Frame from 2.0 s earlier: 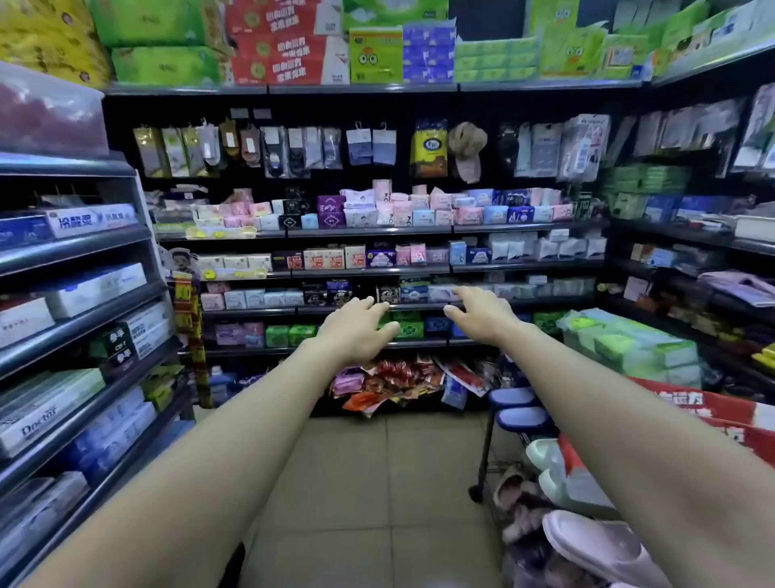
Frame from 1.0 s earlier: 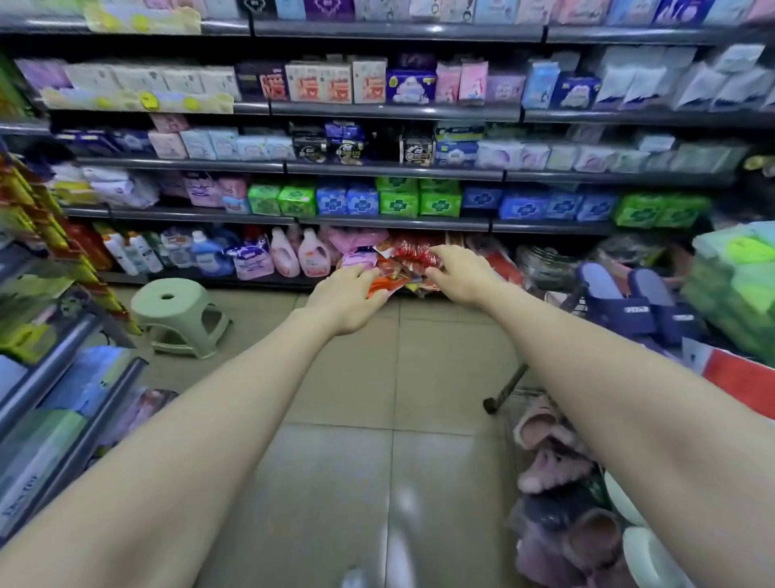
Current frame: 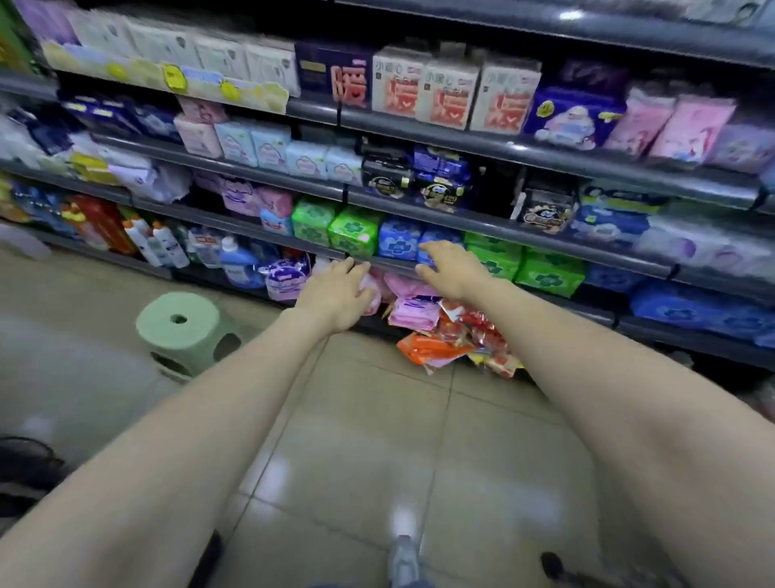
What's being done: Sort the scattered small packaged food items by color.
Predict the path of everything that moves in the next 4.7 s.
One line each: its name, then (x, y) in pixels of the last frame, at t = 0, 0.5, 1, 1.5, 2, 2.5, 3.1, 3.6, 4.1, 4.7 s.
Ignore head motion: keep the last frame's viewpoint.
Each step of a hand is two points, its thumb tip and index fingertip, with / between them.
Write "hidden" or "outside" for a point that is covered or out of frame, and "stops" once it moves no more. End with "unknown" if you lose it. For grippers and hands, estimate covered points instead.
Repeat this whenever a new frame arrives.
left hand: (371, 284)/(366, 257) (286, 192)/(280, 178) (180, 159)/(172, 152) (36, 166)/(20, 166) outside outside outside outside outside outside
right hand: (417, 265)/(422, 246) (318, 188)/(319, 173) (206, 153)/(206, 144) (58, 158)/(56, 155) outside outside outside outside outside outside

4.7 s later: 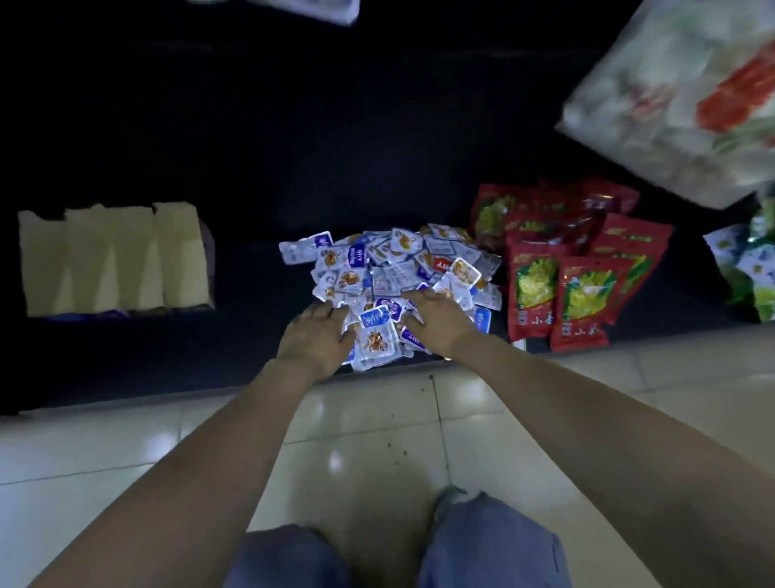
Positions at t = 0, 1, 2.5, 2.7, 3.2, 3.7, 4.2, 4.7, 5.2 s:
small stack of blue snack packets: (375, 336) (342, 317) (191, 355) (142, 356) (96, 352) (86, 355) stops
blue snack packet: hidden hidden hidden hidden hidden hidden (237, 343) (214, 370) (189, 356)
blue snack packet: hidden hidden hidden hidden hidden hidden (274, 320) (240, 325) (243, 334)
orange snack packet: hidden hidden hidden hidden hidden hidden (192, 342) (154, 364) (133, 363)
left hand: (353, 327)/(344, 300) (313, 342)/(298, 316) (175, 361)/(171, 366) (115, 365)/(106, 360) (109, 356)/(107, 338) (262, 345)/(270, 319) (224, 346)/(229, 317) (217, 360)/(198, 317) (185, 359)/(177, 342)
right hand: (405, 313)/(405, 289) (352, 318)/(352, 298) (191, 360)/(192, 344) (139, 367)/(140, 346) (170, 339)/(156, 336) (320, 331)/(343, 304) (242, 343)/(249, 314) (280, 349)/(283, 314) (221, 336)/(241, 313)

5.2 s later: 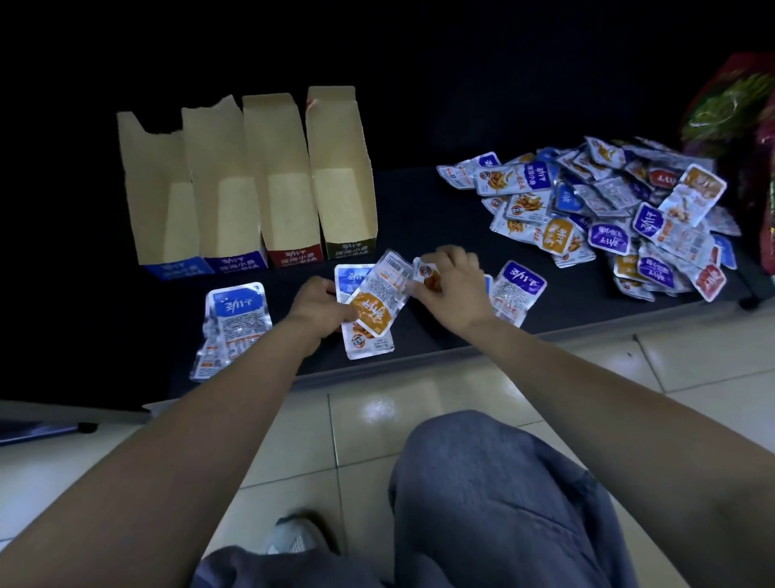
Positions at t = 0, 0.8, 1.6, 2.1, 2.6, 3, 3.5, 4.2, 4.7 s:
blue snack packet: (362, 315) (260, 325) (246, 303) (254, 301) (234, 273) stops
blue snack packet: (441, 276) (447, 287) (384, 297) (324, 296) (256, 314) (241, 305) stops
orange snack packet: (380, 292) (311, 322) (289, 358) (289, 358) (289, 342) (312, 332) (413, 310) (422, 300) (473, 227)
purple snack packet: (515, 295) (515, 295) (515, 295) (515, 295) (515, 295) (515, 295) (454, 294) (464, 307) (464, 307)
blue snack packet: hidden hidden hidden hidden hidden hidden (530, 202) (530, 202) (518, 220)
orange snack packet: hidden hidden hidden hidden hidden hidden hidden (540, 226) (507, 226)
left hand: (357, 320)/(343, 296) (243, 305)/(210, 265) (312, 344)/(320, 303) (262, 323)/(256, 286) (262, 331)/(269, 309) (326, 332)/(342, 299) (416, 320)/(428, 287) (424, 327)/(430, 260) (447, 227)/(450, 221)
right hand: (407, 282)/(424, 252) (362, 283)/(368, 257) (383, 309)/(389, 264) (325, 287)/(324, 283) (321, 299)/(307, 283) (381, 309)/(375, 272) (459, 312)/(455, 271) (504, 273)/(514, 241) (516, 249)/(521, 231)

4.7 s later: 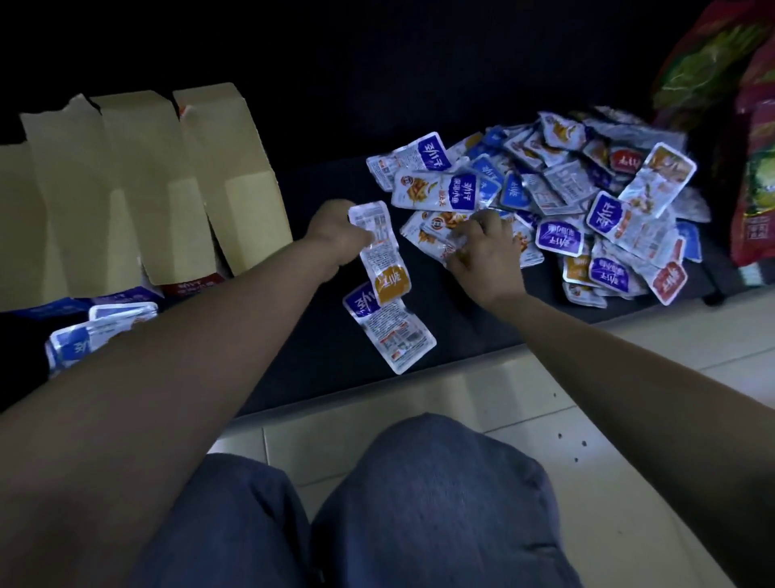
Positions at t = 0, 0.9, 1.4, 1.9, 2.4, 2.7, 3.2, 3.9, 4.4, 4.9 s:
orange snack packet: (380, 252) (375, 272) (386, 278) (397, 297) (391, 289) stops
blue snack packet: (454, 223) (448, 240) (465, 233) (412, 240) (410, 248) (413, 247) (419, 231) (421, 212) (411, 190) hidden
blue snack packet: hidden hidden hidden (496, 226) (478, 239) (494, 221) (438, 261) (427, 256) (406, 218) (251, 321)
blue snack packet: hidden hidden hidden hidden hidden hidden hidden (477, 250) (438, 243) (303, 294)
orange snack packet: (434, 238) (443, 277) stops
left hand: (369, 238)/(370, 231) (351, 258)/(351, 223) (377, 268)/(368, 231) (412, 249)/(404, 245) (401, 248)/(393, 241) (403, 248)/(396, 235) (434, 241)/(414, 240) (428, 243)/(406, 227) (416, 228)/(407, 213) (237, 264)/(236, 303)
right hand: (453, 256)/(459, 233) (449, 269)/(467, 239) (472, 256)/(485, 246) (465, 244)/(460, 242) (472, 265)/(487, 232) (497, 234)/(521, 205) (489, 223)/(491, 191) (467, 262)/(494, 222) (441, 215)/(442, 215) (271, 284)/(277, 268)

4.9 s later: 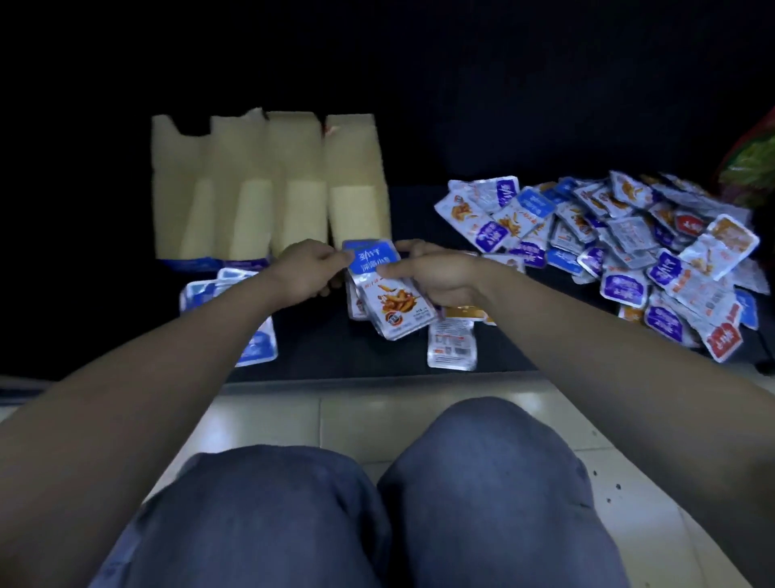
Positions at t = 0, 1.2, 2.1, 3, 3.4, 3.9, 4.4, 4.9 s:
orange snack packet: (467, 298) (467, 298) (467, 298) (467, 298) (481, 252) (473, 273) (465, 295) (465, 295)
blue snack packet: (360, 297) (267, 292) (263, 307) stops
blue snack packet: (390, 289) (291, 324) stops
blue snack packet: (522, 213) (522, 213) (522, 213) (522, 213) (522, 213) (522, 213) (522, 234) (510, 239)
blue snack packet: hidden hidden hidden hidden (551, 260) (549, 280) (551, 278) (546, 285)
orange snack packet: (512, 296) (512, 296) (512, 296) (512, 296) (517, 292) (498, 321) stops
purple snack packet: (471, 222) (471, 222) (471, 222) (471, 222) (471, 222) (466, 205) (454, 224) (442, 223)
left hand: (354, 251)/(347, 282) (286, 343)/(268, 292) (341, 369)/(340, 342) (498, 309)/(488, 272) (503, 290)/(488, 274) (526, 228)/(507, 201) (528, 247)/(503, 212) (516, 251)/(494, 217)
right hand: (377, 272)/(377, 263) (309, 329)/(324, 291) (417, 340)/(413, 313) (558, 293)/(558, 247) (563, 288)/(550, 265) (552, 253)/(542, 225) (551, 271)/(538, 236) (538, 278)/(529, 244)

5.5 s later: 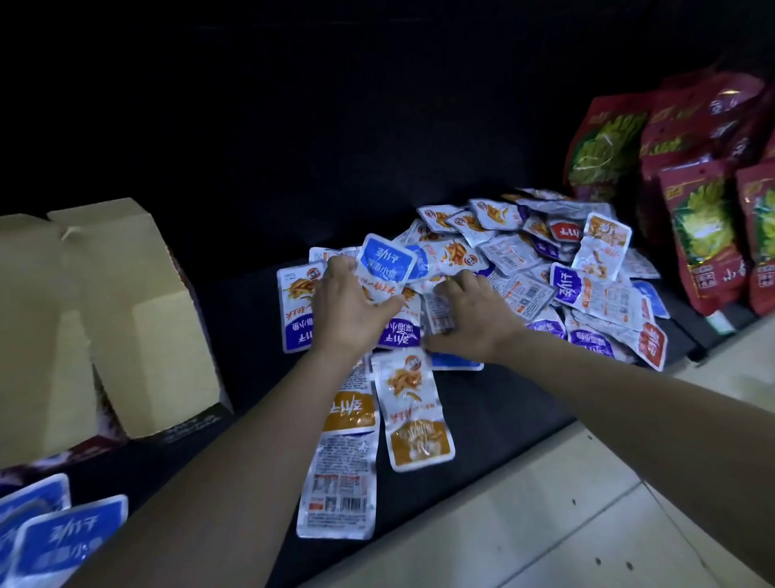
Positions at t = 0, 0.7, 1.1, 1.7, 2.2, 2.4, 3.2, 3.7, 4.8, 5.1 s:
blue snack packet: (380, 272) (344, 331) (365, 340) (375, 351) (359, 346) (353, 341) hidden hidden hidden hidden
blue snack packet: (448, 331) (446, 335) (446, 337) (452, 334) (397, 361) (392, 356) (82, 583) outside stops
blue snack packet: (443, 258) (443, 258) (443, 258) (443, 258) (443, 258) (443, 258) (443, 258) (443, 258) (411, 256) (421, 295)
purple snack packet: hidden (396, 320) (396, 320) (396, 320) (396, 320) (396, 320) (396, 320) (396, 320) (396, 320) (416, 347)
left hand: (403, 294)/(360, 262) (354, 316)/(329, 303) (368, 329)/(360, 319) (372, 340)/(369, 337) (375, 338)/(386, 346) (371, 358)/(371, 345) outside (239, 504)/(237, 481) (361, 331)/(342, 302) (390, 349)/(380, 317)
right hand: (419, 337)/(433, 284) (437, 338)/(428, 319) (433, 312)/(426, 303) (455, 358)/(443, 334) (420, 399)/(398, 389) (411, 345)/(402, 314) outside/(87, 536) (331, 408)/(297, 386) (406, 307)/(400, 256) (416, 330)/(418, 292)

